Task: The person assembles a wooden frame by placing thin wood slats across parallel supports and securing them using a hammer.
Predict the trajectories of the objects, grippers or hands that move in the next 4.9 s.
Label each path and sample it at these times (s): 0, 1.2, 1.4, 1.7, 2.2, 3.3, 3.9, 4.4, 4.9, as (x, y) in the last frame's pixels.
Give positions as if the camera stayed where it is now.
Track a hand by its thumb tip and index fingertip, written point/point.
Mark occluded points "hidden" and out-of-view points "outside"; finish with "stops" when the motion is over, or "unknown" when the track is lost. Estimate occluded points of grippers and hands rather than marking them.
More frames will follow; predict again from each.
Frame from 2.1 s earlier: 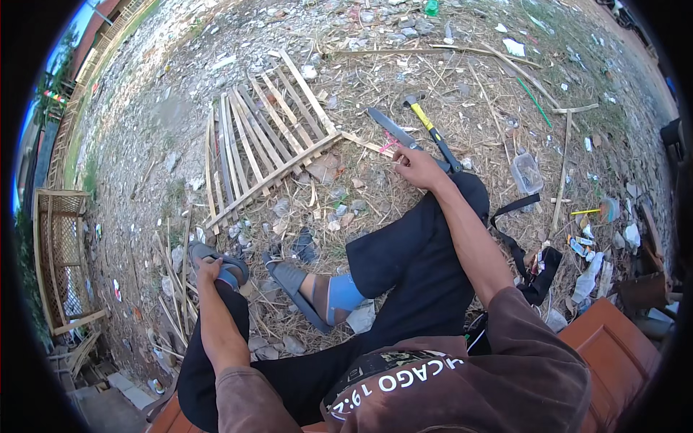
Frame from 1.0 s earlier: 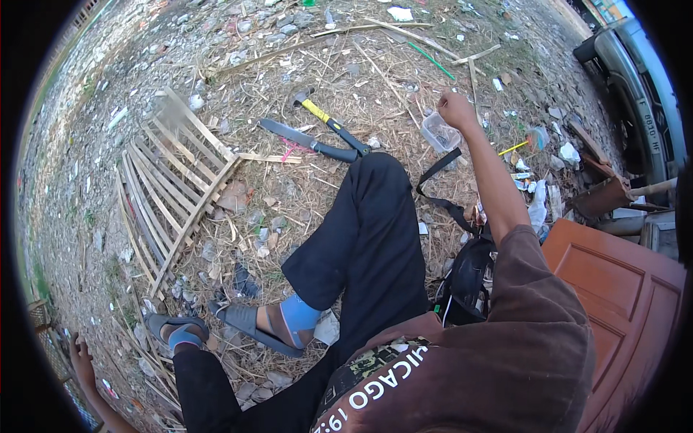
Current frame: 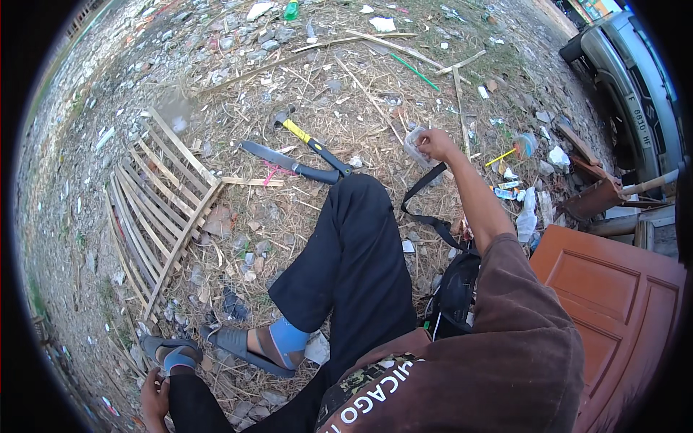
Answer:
wooden slat frame: (159, 208) (159, 208) (159, 208) (159, 207) (161, 213) (157, 211) (160, 225) stops
left hand: (166, 383)/(156, 368) (162, 365)/(152, 350) (150, 334)/(141, 325) (152, 302)/(146, 311) (153, 306)/(152, 323) (137, 315)/(144, 318) (144, 334)/(146, 338) (212, 235)/(206, 224) (215, 240)/(211, 231)
right hand: (420, 150)/(419, 147) (348, 132)/(350, 130) (274, 145)/(278, 147) (228, 172)/(233, 173) (223, 180)/(227, 180) (229, 192)/(234, 194) (226, 208)/(233, 209) (252, 193)/(258, 190) (228, 207)/(226, 203)

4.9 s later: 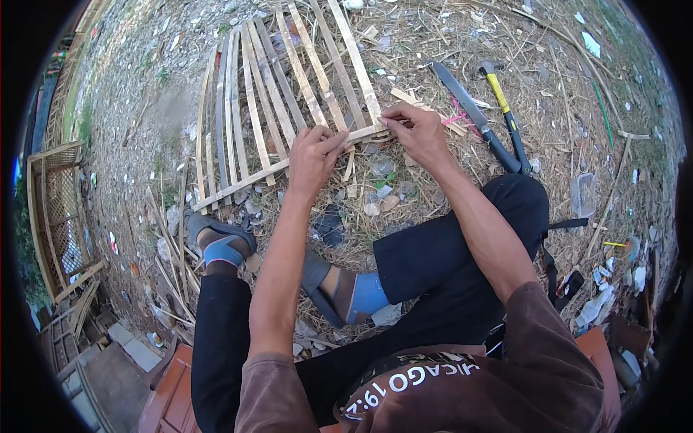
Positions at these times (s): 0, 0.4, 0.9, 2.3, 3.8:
yellow and black claw hammer: (506, 110) (506, 110) (506, 110) (504, 110) (431, 168)
left hand: (346, 146)/(347, 134) (349, 144)/(348, 131) (352, 145)/(350, 129) (380, 122)/(373, 121) (381, 120)/(374, 117)
right hand: (386, 120)/(384, 114) (384, 123)/(381, 117) (384, 122)/(382, 119) (503, 134)/(516, 129) (442, 181)/(450, 173)

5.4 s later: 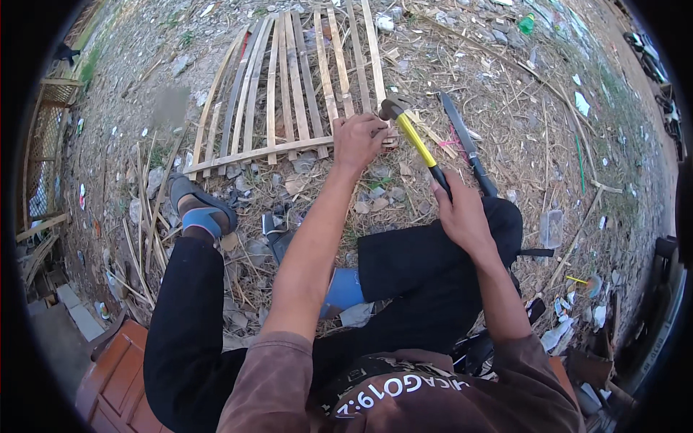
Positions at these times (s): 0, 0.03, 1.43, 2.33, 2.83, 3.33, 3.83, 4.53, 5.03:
yellow and black claw hammer: (430, 162) (432, 161) (445, 150) (431, 168) (436, 158) (451, 145) (440, 157) (443, 163) (436, 176)
right hand: (437, 185)/(442, 179) (436, 184)/(441, 179) (446, 176)/(450, 172) (436, 189)/(441, 188) (436, 179)/(445, 180) (447, 170)/(454, 167) (439, 181)/(447, 182) (440, 187)/(444, 189) (435, 199)/(440, 201)

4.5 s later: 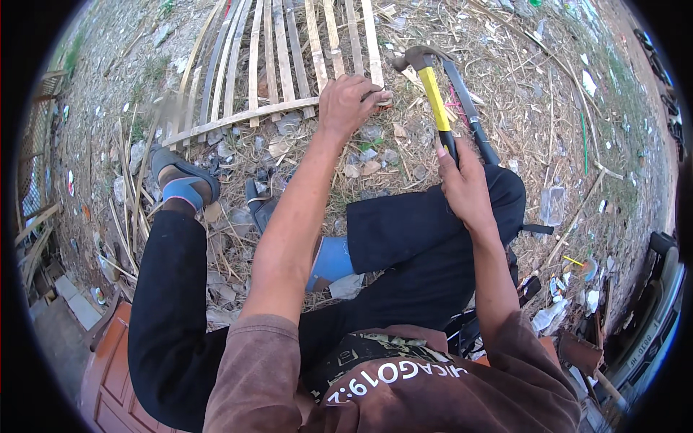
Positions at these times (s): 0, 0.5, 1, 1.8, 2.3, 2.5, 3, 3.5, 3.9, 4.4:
yellow and black claw hammer: (442, 124) (433, 137) (432, 137) (431, 138) (430, 145) (430, 147) stops
left hand: (385, 95)/(375, 92) (383, 97)/(375, 88) (382, 88)/(373, 84) (378, 84)/(371, 85) (377, 84)/(371, 86) (378, 83)/(369, 85) (377, 85)/(371, 86) stops
right hand: (438, 150)/(441, 152) (432, 163)/(437, 166) (432, 163)/(436, 165) (429, 163)/(437, 170) (428, 171)/(437, 176) (428, 173)/(436, 177) stops

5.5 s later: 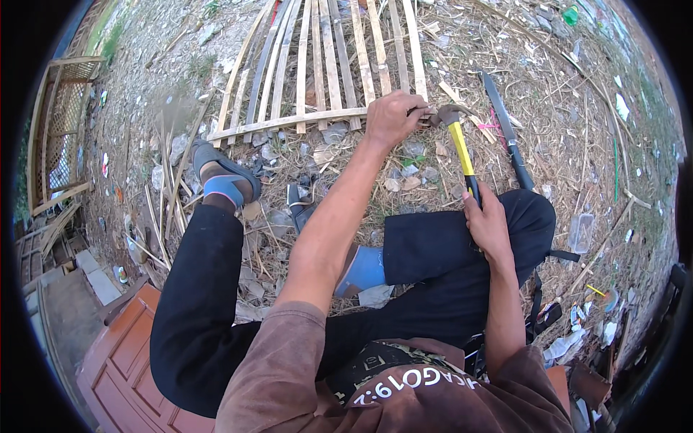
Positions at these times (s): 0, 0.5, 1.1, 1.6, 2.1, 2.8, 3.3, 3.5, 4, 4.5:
yellow and black claw hammer: (468, 170) (467, 170) (466, 170) (466, 169) (466, 168) (473, 151) (463, 154) stops
right hand: (464, 194)/(468, 197) (464, 194)/(468, 198) (463, 193)/(468, 197) (464, 192)/(467, 199) (464, 192)/(468, 197) (466, 176)/(468, 178) (460, 178)/(466, 180) stops

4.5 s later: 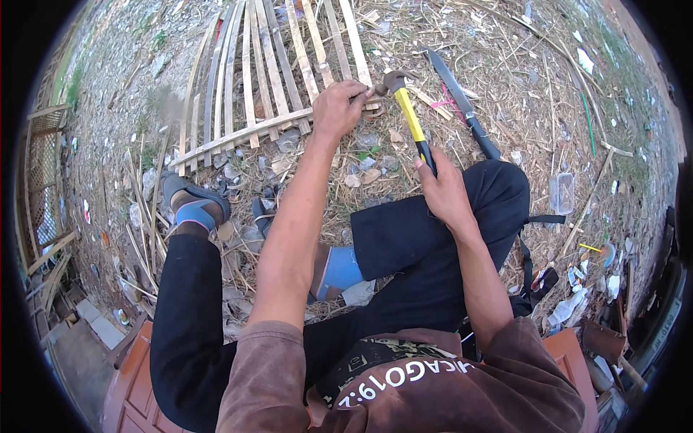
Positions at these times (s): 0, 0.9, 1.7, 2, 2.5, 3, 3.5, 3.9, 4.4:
right hand: (419, 161)/(426, 161) (422, 157)/(426, 149) (422, 159)/(427, 147) (420, 158)/(425, 146) (424, 158)/(429, 148) (419, 157)/(425, 141) (421, 159)/(426, 148) (420, 158)/(425, 147) (413, 164)/(419, 152)

